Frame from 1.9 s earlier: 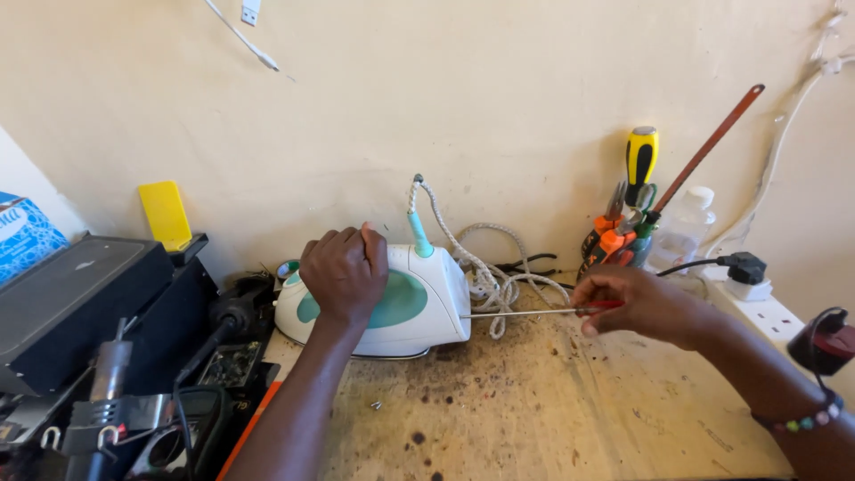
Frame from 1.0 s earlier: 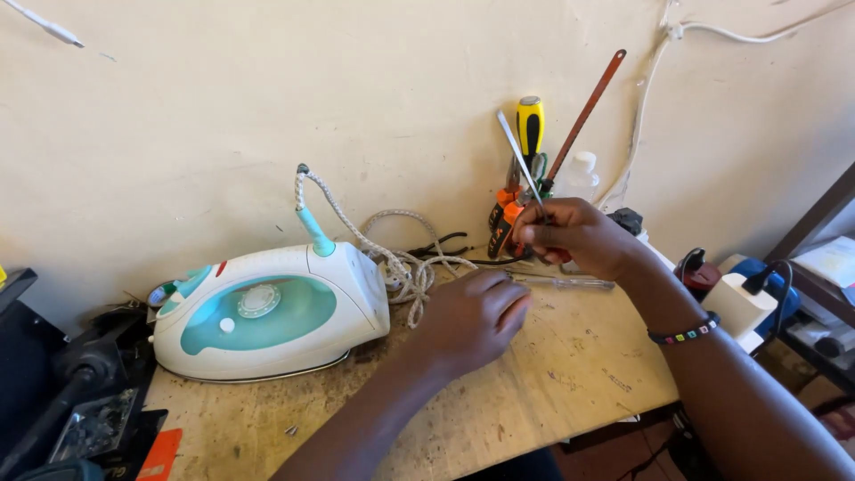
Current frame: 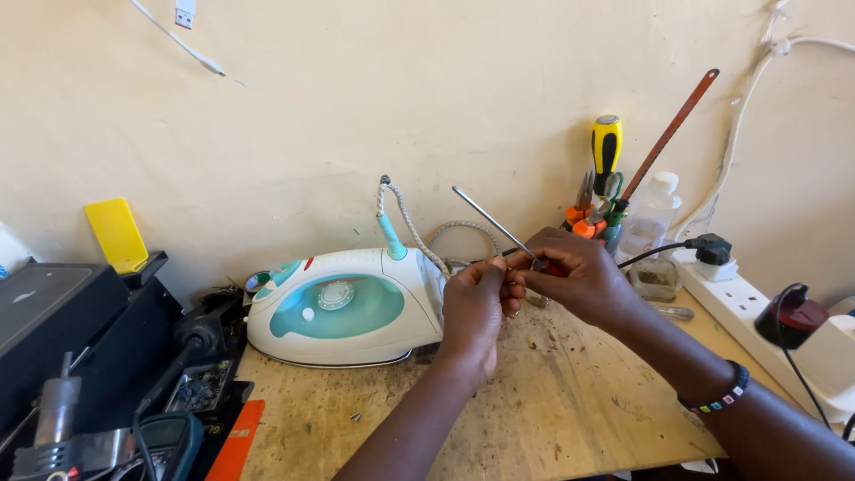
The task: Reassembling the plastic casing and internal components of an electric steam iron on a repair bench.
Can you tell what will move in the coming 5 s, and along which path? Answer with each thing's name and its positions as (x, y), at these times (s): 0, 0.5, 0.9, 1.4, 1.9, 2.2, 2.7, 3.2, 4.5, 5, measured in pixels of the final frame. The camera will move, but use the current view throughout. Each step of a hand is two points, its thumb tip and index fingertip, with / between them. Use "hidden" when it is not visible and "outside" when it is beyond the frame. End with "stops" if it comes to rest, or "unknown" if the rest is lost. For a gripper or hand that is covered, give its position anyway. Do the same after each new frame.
white and teal steam iron: (347, 309) (347, 309) (354, 308) (362, 320) (359, 320) stops
red-handled screwdriver: (518, 244) (523, 231) (471, 227) (432, 257) (440, 260) (436, 261) (442, 253) (510, 264) (527, 277) (527, 277)
left hand: (498, 265)/(516, 266) (491, 263)/(497, 264) (405, 228)/(375, 269) (377, 238)/(384, 282) (378, 237)/(384, 280) (378, 238)/(388, 275) (376, 242)/(381, 283) (373, 240)/(381, 282) (377, 238)/(386, 275) (377, 236)/(386, 272)
right hand: (514, 278)/(515, 269) (514, 262)/(511, 263) (472, 264)/(469, 262) (447, 285)/(445, 285) (453, 287)/(451, 290) (448, 283)/(448, 287) (446, 296)/(452, 290) (523, 286)/(514, 259) (562, 262)/(563, 257) (560, 263)/(561, 257)

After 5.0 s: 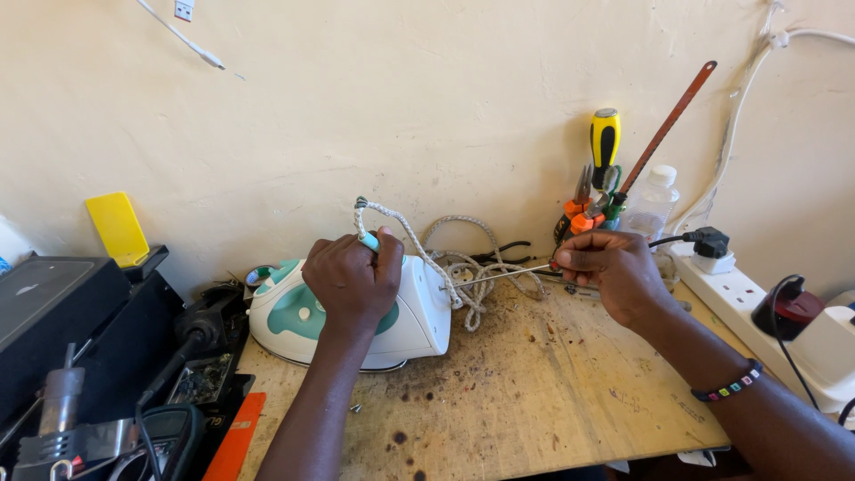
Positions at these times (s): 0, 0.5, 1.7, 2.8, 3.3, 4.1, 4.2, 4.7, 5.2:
right hand: (559, 257)/(560, 251) (561, 255)/(561, 251) (564, 246)/(563, 249) (567, 241)/(561, 258) (567, 250)/(551, 236) (564, 237)/(551, 246) (562, 246)/(549, 251) (555, 246)/(547, 245) (554, 257)/(576, 297)

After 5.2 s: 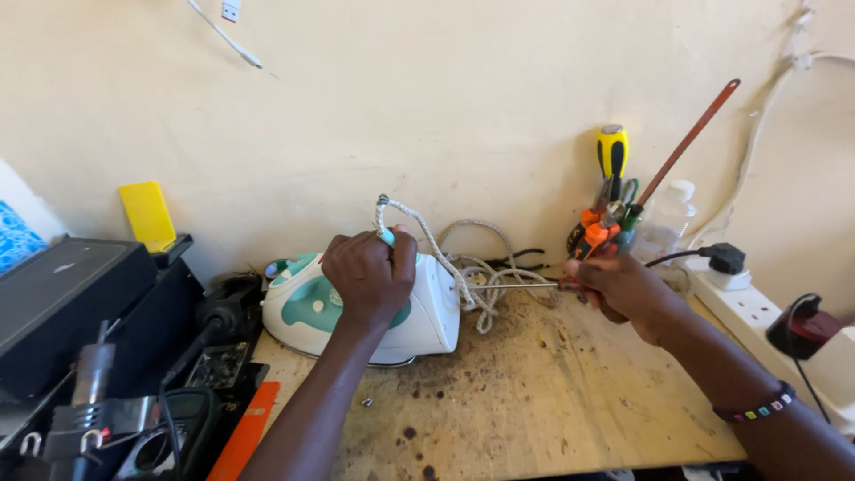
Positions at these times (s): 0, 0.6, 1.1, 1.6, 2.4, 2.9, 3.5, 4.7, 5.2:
red-handled screwdriver: (537, 286) (533, 272) (531, 278) (546, 280) (511, 357) stops
left hand: (393, 228)/(398, 269) (391, 226)/(398, 266) (390, 228)/(399, 264) (397, 227)/(391, 270) (444, 230)/(401, 261) (419, 237)/(412, 240) (422, 241)/(415, 230) (425, 238)/(420, 231) (429, 243)/(424, 232)
right hand: (568, 262)/(589, 303) (569, 264)/(565, 256) (566, 273)/(559, 272) (588, 276)/(579, 275) (444, 375)/(427, 383) (386, 402)/(380, 403) (531, 284)/(521, 285) (489, 207)/(486, 205) (541, 305)/(541, 307)

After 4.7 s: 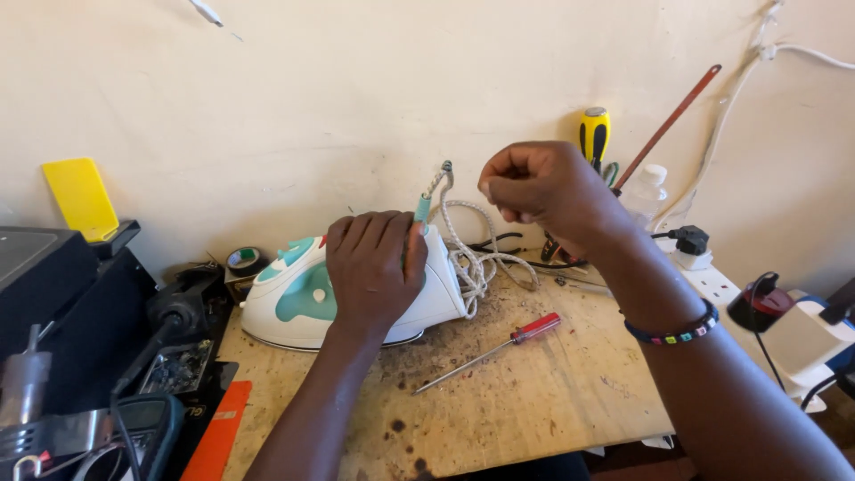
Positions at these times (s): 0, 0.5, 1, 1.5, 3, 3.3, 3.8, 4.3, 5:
white and teal steam iron: (355, 293) (355, 293) (355, 292) (355, 290) (336, 308) (391, 312) stops
braided power cord with white plug: (476, 267) (476, 267) (476, 267) (476, 267) (476, 267) (481, 262) (481, 267) (482, 267) (468, 226)
left hand: (421, 225)/(413, 217) (424, 230)/(415, 219) (423, 227)/(414, 220) (427, 222)/(421, 226) (410, 237)/(387, 247) (411, 234)/(410, 274) (410, 206)/(419, 257) (461, 142)/(467, 175) (490, 194)/(479, 183)
right hand: (489, 193)/(485, 190) (528, 292)/(528, 294) (526, 304)/(523, 300) (501, 266)/(500, 273) (498, 207)/(489, 199) (478, 241)/(465, 238) (476, 252)/(467, 243) (448, 281)/(453, 273) (483, 234)/(461, 176)

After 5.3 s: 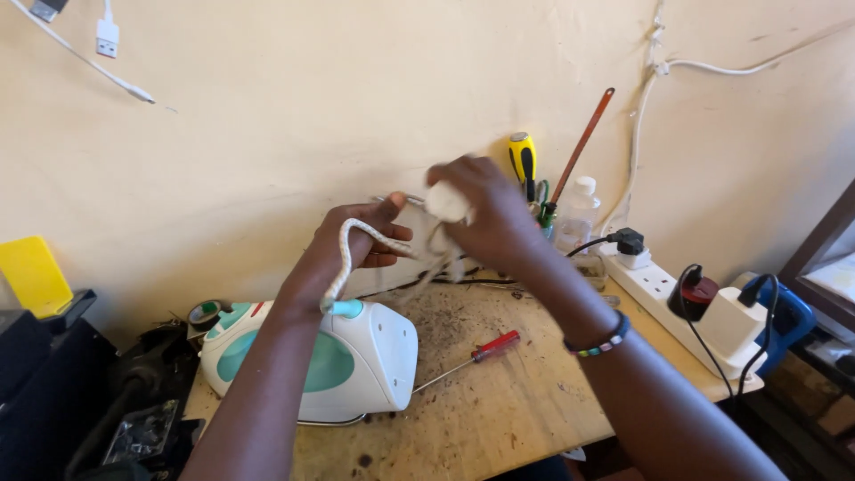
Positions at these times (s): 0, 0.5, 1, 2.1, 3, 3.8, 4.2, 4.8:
white and teal steam iron: (315, 361) (315, 361) (315, 361) (312, 342) (316, 350) (322, 351) (320, 354) (331, 349)
braided power cord with white plug: (421, 251) (464, 262) (398, 155) (511, 351) (506, 346) (526, 354) (527, 347) (538, 339)
left hand: (407, 194)/(405, 216) (492, 258)/(454, 219) (357, 170)/(378, 181) (346, 313)/(336, 282) (319, 280)/(337, 305) (322, 295)/(342, 279) (321, 291)/(341, 289) (304, 264)/(333, 305)
right hand: (452, 223)/(423, 180) (474, 190)/(482, 159) (596, 123)/(611, 90) (658, 245)/(664, 254) (658, 272)/(668, 269) (651, 275)/(661, 282) (644, 272)/(646, 267) (657, 266)/(659, 263)

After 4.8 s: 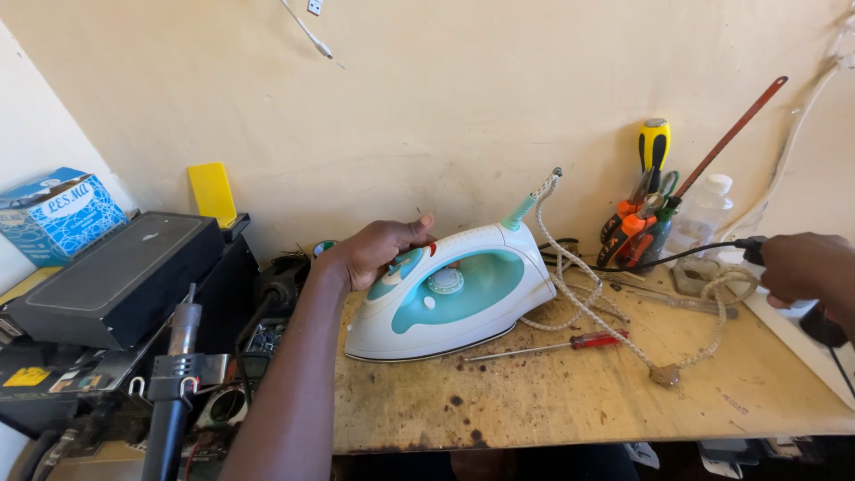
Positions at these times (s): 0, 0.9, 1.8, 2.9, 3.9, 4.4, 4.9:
white and teal steam iron: (450, 294) (440, 299) (446, 296) (444, 289) (448, 252) (432, 248) (429, 249)
braided power cord with white plug: (625, 341) (618, 338) (626, 347) (650, 317) stops
left hand: (432, 217)/(446, 260) (427, 226)/(438, 261) (427, 230)/(439, 262) (384, 199)/(410, 230) (265, 243)/(305, 229) (340, 215)/(379, 192) (331, 218)/(372, 195)
right hand: (784, 289)/(786, 287) (783, 297)/(804, 285) (775, 307)/(782, 295) (466, 296)/(455, 293) (468, 218)/(467, 195) (463, 235)/(472, 175) (462, 242)/(461, 210)

